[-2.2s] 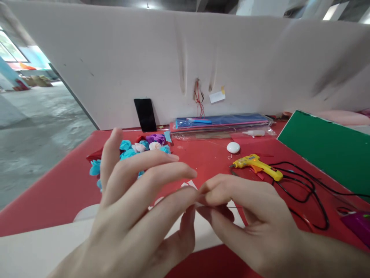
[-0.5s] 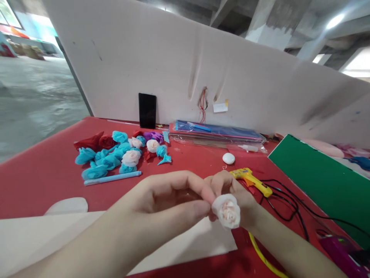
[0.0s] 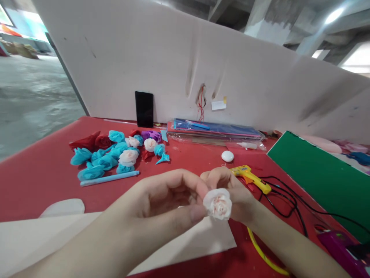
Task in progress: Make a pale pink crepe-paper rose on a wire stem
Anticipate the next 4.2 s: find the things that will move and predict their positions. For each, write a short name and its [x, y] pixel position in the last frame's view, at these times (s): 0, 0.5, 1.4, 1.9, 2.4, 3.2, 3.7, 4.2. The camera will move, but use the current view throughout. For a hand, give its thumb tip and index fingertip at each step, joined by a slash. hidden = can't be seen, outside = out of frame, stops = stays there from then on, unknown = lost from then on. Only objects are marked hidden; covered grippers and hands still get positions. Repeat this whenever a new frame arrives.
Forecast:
pale pink paper rose on wire stem: [219, 205] [211, 178] [208, 186] [210, 192] [202, 188] [201, 179] [203, 171] [205, 169]
right hand: [215, 204]/[214, 195] [210, 185]/[205, 190] [204, 193]/[205, 190] [208, 192]/[208, 189] [208, 192]/[206, 187] [198, 191]/[212, 187] [205, 185]/[214, 188] [205, 182]/[218, 187]

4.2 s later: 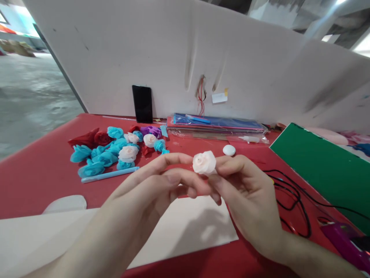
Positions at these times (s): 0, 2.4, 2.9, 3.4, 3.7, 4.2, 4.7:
pale pink paper rose on wire stem: [204, 163] [170, 219] [168, 220] [194, 212] [206, 195] [209, 185] [207, 180]
right hand: [203, 177]/[218, 183] [180, 220]/[188, 224] [174, 226]/[186, 227] [189, 206]/[190, 203] [195, 191]/[197, 198] [196, 185]/[195, 189] [198, 182]/[196, 187]

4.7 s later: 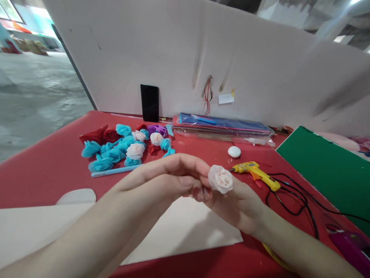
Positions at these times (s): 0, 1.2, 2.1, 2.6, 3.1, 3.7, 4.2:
pale pink paper rose on wire stem: [221, 179] [213, 178] [203, 191] [197, 195] [187, 188] [183, 186] [183, 187]
left hand: [204, 178]/[211, 179] [210, 186]/[209, 185] [190, 192]/[213, 193] [163, 153]/[169, 164] [133, 193]/[134, 188] [135, 195]/[135, 188] [129, 193]/[129, 190]
right hand: [213, 181]/[209, 186] [207, 177]/[205, 178] [210, 189]/[199, 190] [200, 192]/[196, 193] [189, 188]/[190, 192] [186, 189]/[187, 190] [185, 188]/[184, 187]

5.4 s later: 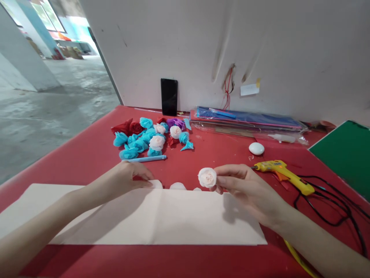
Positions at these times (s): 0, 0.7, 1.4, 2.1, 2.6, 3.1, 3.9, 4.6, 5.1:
pale pink paper rose on wire stem: [208, 178] [207, 177] [207, 177] [208, 176] [236, 174] [277, 172] [259, 180] [309, 202] hidden
pale pink crepe-paper petal: [155, 184] [157, 183] [158, 183] [152, 172] [193, 163] [257, 143] [253, 154] [235, 143] [254, 200]
left hand: [151, 182]/[152, 178] [151, 184]/[156, 177] [154, 184]/[160, 175] [149, 171]/[152, 166] [181, 167]/[191, 174] [256, 178]/[277, 178] [253, 193]/[287, 205] [226, 159]/[251, 156] [237, 190]/[270, 197]
right hand: [210, 178]/[209, 181] [209, 180]/[209, 182] [208, 179]/[209, 180] [211, 177]/[209, 181] [243, 176]/[237, 184] [291, 175]/[267, 174] [276, 196]/[256, 211] [287, 203]/[286, 210] unknown

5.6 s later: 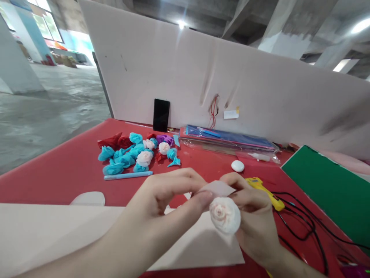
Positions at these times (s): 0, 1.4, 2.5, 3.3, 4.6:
pale pink paper rose on wire stem: [224, 215] [210, 191] [200, 209] [192, 202] [185, 217]
pale pink crepe-paper petal: [217, 190] [203, 179] [197, 198] [191, 200] [184, 216]
left hand: [209, 193]/[216, 224] [205, 177]/[212, 197] [203, 223]/[215, 222] [190, 206]/[207, 221] [182, 212]/[199, 226]
right hand: [214, 209]/[224, 212] [204, 210]/[222, 198] [205, 237]/[218, 215] [200, 231]/[207, 222] [201, 225]/[205, 243]

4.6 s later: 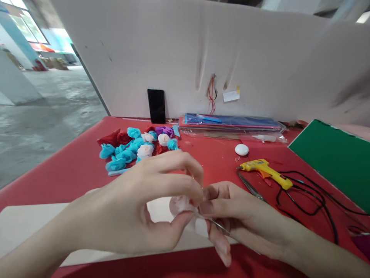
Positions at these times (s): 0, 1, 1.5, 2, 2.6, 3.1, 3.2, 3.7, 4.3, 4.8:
pale pink paper rose on wire stem: [181, 205] [216, 223] [237, 178] [223, 173] [214, 180] stops
pale pink crepe-paper petal: [180, 205] [198, 202] [215, 189] [204, 186] [197, 194] stops
left hand: [179, 201]/[196, 214] [190, 201]/[205, 179] [202, 193]/[206, 213] [218, 198]/[216, 197] [208, 183]/[207, 199] [206, 180]/[202, 194] [208, 181]/[202, 191] [210, 176]/[207, 190] [211, 177]/[202, 186] [222, 192]/[201, 184]
right hand: [197, 213]/[204, 230] [204, 216]/[207, 217] [220, 195]/[207, 199] [216, 192]/[203, 195] [206, 200]/[202, 199] [207, 200]/[201, 202] [206, 199]/[203, 201] [207, 200]/[204, 202] [210, 195]/[207, 205] [210, 198]/[204, 202]

